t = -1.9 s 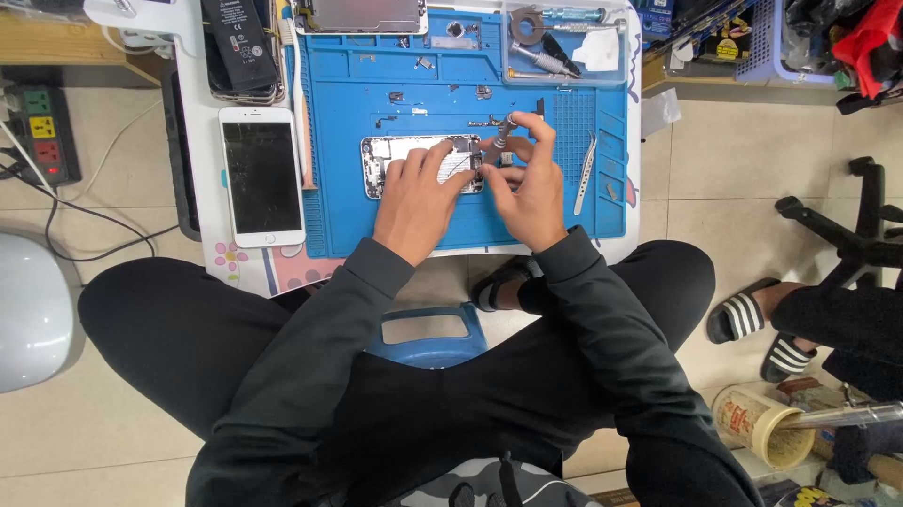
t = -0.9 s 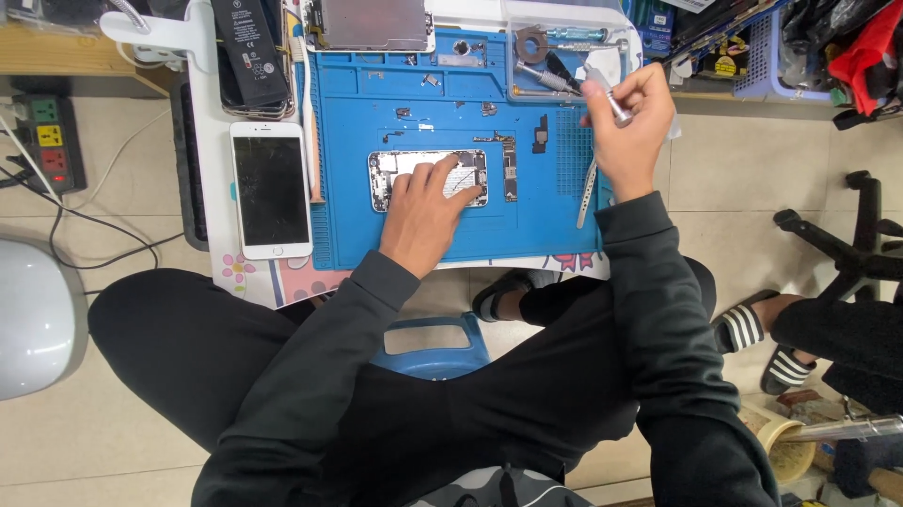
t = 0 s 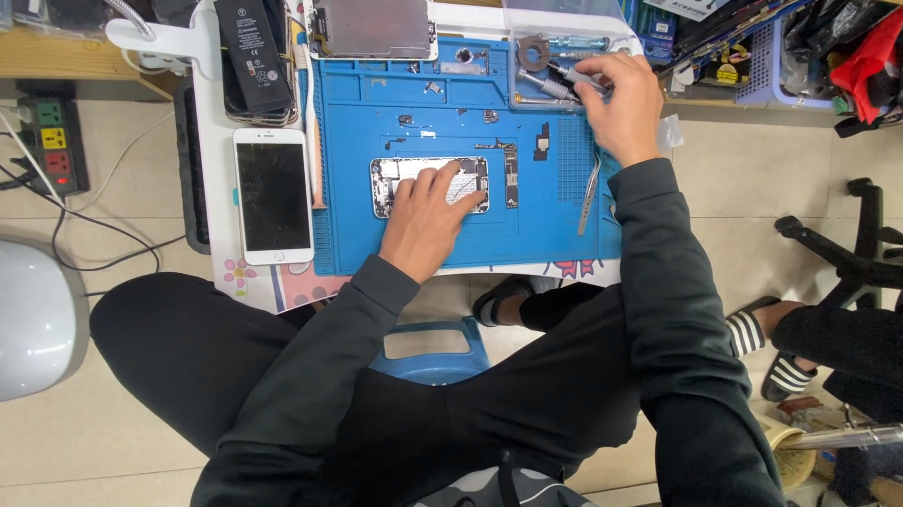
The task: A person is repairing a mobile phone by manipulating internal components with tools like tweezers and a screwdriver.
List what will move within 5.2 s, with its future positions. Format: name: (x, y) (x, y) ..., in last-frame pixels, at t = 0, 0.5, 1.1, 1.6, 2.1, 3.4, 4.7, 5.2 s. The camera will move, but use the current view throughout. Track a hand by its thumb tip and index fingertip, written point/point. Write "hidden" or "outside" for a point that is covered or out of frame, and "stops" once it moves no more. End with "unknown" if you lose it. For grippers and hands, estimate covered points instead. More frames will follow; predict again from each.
metal tweezers: (588, 196) (588, 196) (595, 184) (582, 193) (596, 180) (512, 201) (539, 192) (543, 191)
left hand: (454, 213)/(480, 192) (457, 212)/(476, 198) (458, 210)/(476, 199) (457, 210)/(475, 197) (458, 209)/(475, 196) (459, 211)/(475, 198) (473, 206)/(475, 206) (478, 205)/(479, 207)
right hand: (579, 81)/(578, 71) (593, 160)/(593, 150) (591, 193)/(582, 191) (579, 183)/(597, 169) (578, 178)/(573, 174) (498, 201)/(493, 203) (513, 194)/(500, 197) (515, 194)/(502, 198)

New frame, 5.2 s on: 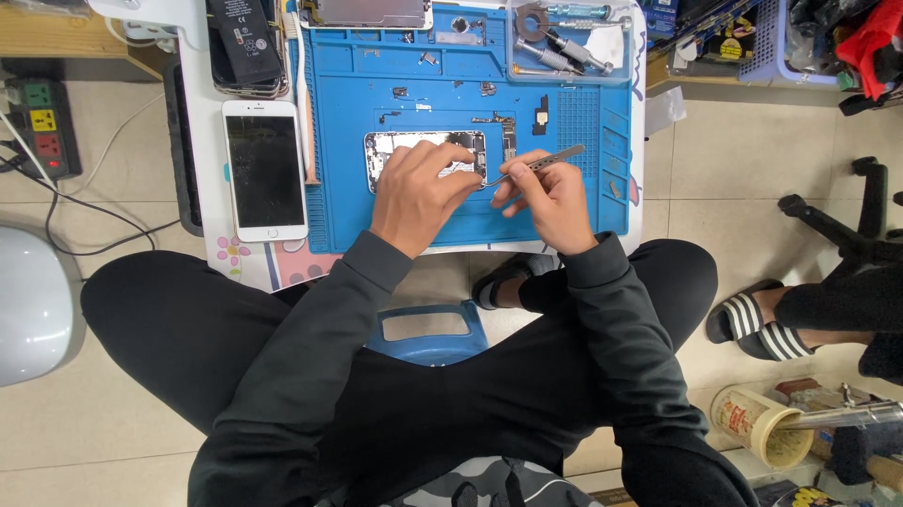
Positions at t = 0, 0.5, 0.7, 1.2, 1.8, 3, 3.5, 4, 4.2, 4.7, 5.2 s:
metal tweezers: (542, 163) (546, 190) (539, 193) (534, 195) (468, 215) (441, 222) stops
left hand: (475, 179)/(476, 181) (468, 168)/(473, 166) (471, 170)/(476, 168) (471, 173)/(476, 169) (386, 176)/(397, 137) (389, 199)/(397, 171) stops
right hand: (513, 167)/(500, 172) (511, 178)/(509, 172) (506, 179)/(505, 176) (505, 182)/(500, 179) (449, 213)/(450, 210) (422, 226)/(419, 226) stops

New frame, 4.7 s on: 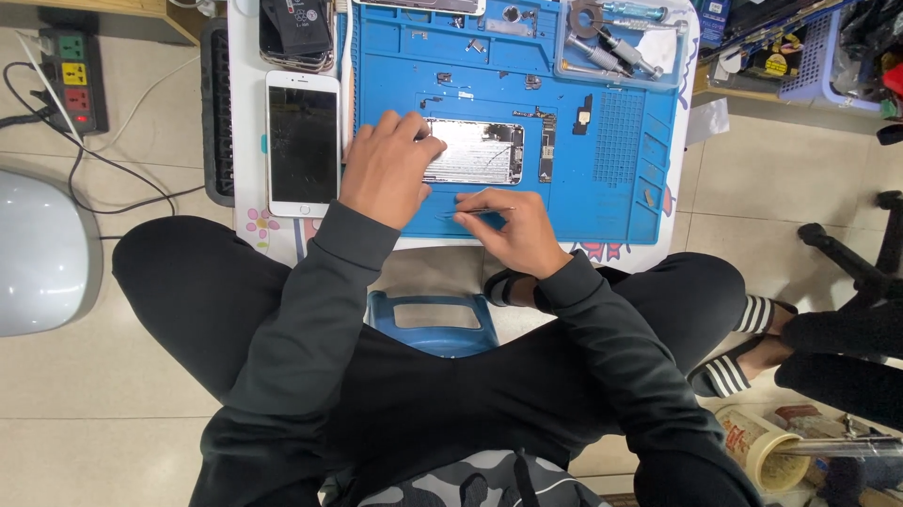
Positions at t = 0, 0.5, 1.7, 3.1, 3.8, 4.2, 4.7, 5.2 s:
metal tweezers: (481, 213) (476, 213) (512, 194) (559, 192) (557, 193) (562, 192) (495, 213) (487, 208)
left hand: (422, 186)/(434, 156) (423, 186)/(435, 156) (424, 189)/(435, 157) (489, 208)/(493, 182) (488, 205)/(489, 181) (483, 202)/(486, 179) (439, 172)/(449, 159) (442, 177)/(451, 160)
right hand: (462, 214)/(459, 212) (461, 215)/(457, 212) (491, 197)/(488, 188) (541, 177)/(533, 178) (537, 177)/(531, 179) (537, 171)/(530, 179) (473, 206)/(471, 209) (470, 206)/(471, 207)

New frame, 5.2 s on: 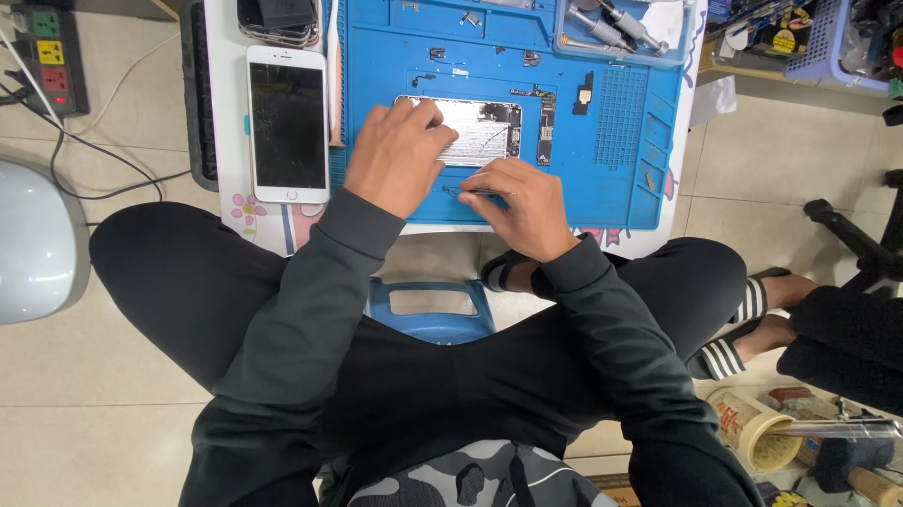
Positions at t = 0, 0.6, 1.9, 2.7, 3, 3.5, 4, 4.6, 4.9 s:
metal tweezers: (483, 193) (487, 190) (482, 190) (661, 121) (669, 140) (638, 131) (642, 147) stops
left hand: (436, 161)/(446, 142) (441, 162)/(447, 138) (440, 161)/(447, 138) (492, 191)/(501, 156) (497, 184)/(495, 147) (498, 181)/(496, 146) (502, 177)/(495, 137) (510, 180)/(510, 146) (508, 184)/(511, 151)
right hand: (465, 190)/(466, 192) (460, 192)/(461, 188) (459, 191)/(462, 186) (647, 122)/(647, 108) (647, 145)/(647, 137) (623, 148)/(625, 145) (669, 45)/(663, 42) (643, 35)/(647, 40) (644, 30)/(656, 25)

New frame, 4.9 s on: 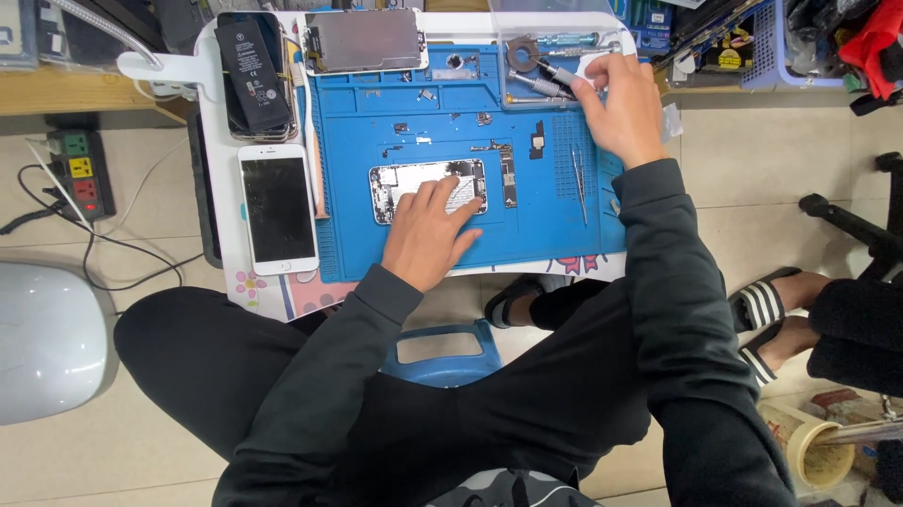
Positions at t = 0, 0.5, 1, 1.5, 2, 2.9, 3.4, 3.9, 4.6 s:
silver precision screwdriver: (569, 80) (569, 82) (598, 91) (526, 182) (503, 189) (501, 191) (490, 194) (486, 197) (477, 194)
right hand: (577, 80)/(588, 74) (566, 89)/(583, 87) (606, 82)/(607, 81) (512, 173)/(519, 181) (488, 192)/(498, 187) (481, 194)/(487, 189) (475, 199)/(471, 186) (481, 207)/(478, 178) (481, 194)/(469, 185)

